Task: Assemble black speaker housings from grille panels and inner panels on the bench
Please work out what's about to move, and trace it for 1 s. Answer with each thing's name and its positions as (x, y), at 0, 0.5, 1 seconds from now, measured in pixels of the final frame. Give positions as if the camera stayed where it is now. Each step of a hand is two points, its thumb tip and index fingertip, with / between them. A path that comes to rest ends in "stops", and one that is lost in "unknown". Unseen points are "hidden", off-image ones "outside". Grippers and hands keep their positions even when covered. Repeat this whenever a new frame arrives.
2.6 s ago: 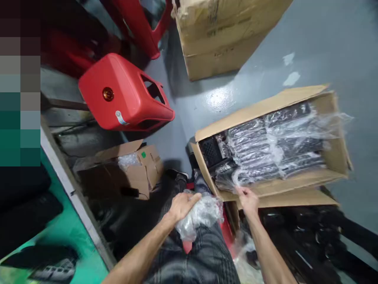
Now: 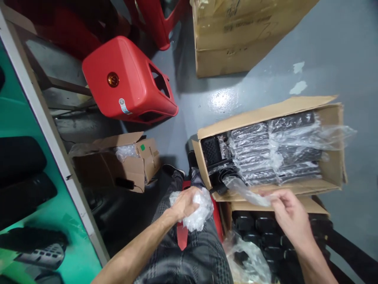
crumpled wad of clear plastic: (195, 208) (196, 209) (184, 217)
left hand: (195, 205)/(200, 200) (197, 198)/(198, 199) (183, 202)/(181, 207)
right hand: (273, 194)/(274, 198) (212, 175)/(211, 179) (211, 173)/(213, 171)

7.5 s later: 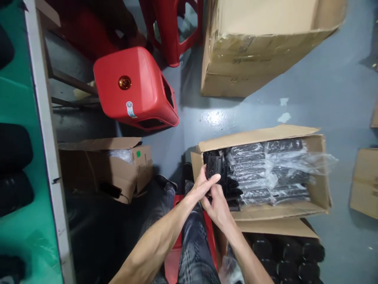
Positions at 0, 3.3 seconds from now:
stack of black grille panels: (215, 170) outside
left hand: (212, 175)/(208, 167) outside
right hand: (210, 195)/(208, 184) outside

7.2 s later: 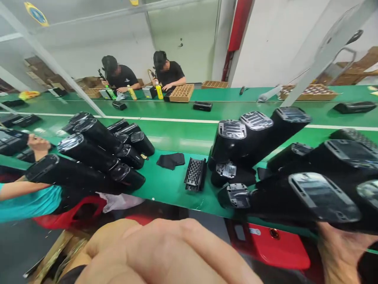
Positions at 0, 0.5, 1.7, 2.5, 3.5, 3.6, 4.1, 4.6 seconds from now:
black mesh fabric sheet: hidden hidden hidden hidden (165, 161) (164, 164) (169, 165) (165, 179)

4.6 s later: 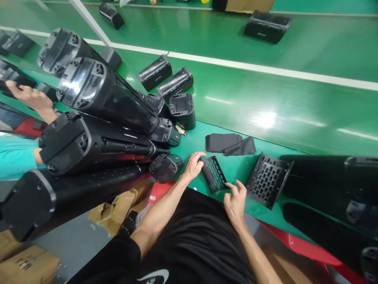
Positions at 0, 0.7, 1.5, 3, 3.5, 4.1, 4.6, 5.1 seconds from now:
black perforated grille panel: (214, 174) (215, 173) (218, 177) (230, 195) (231, 195) (235, 194) (234, 192) (235, 187)
black mesh fabric sheet: (214, 174) (214, 174) (218, 177) (230, 194) (231, 194) (234, 193) (234, 191) (234, 187)
left hand: (200, 164)/(208, 158) (209, 164)/(212, 166) (212, 171)/(211, 158) (212, 176)/(210, 175) (213, 173)/(211, 176) (214, 177)/(217, 174) (214, 176)/(215, 174) (201, 160)/(216, 165)
right hand: (227, 193)/(224, 185) (215, 179)/(215, 179) (222, 185)/(230, 182) (252, 196)/(251, 187) (255, 196)/(254, 185) (261, 199)/(259, 185) (259, 198)/(258, 183) (262, 190)/(257, 177)

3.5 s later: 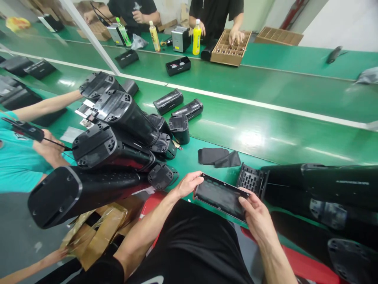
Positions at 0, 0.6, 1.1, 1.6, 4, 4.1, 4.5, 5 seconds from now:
black perforated grille panel: (221, 196) (223, 196) (223, 194) (223, 190) hidden hidden (213, 181) (212, 183)
small black speaker housing: (168, 102) (168, 102) (168, 102) (168, 102) (211, 127) (220, 125) (198, 175) (185, 191)
left hand: (205, 178)/(204, 183) (206, 182)/(209, 180) (206, 181)/(207, 181) (195, 167)/(208, 173) unknown
right hand: (240, 197)/(239, 189) (244, 199)/(243, 189) (243, 198)/(242, 186) (245, 192)/(241, 182) (217, 137)/(220, 123) (226, 137)/(233, 122) (241, 189)/(257, 155) (232, 191)/(249, 160)

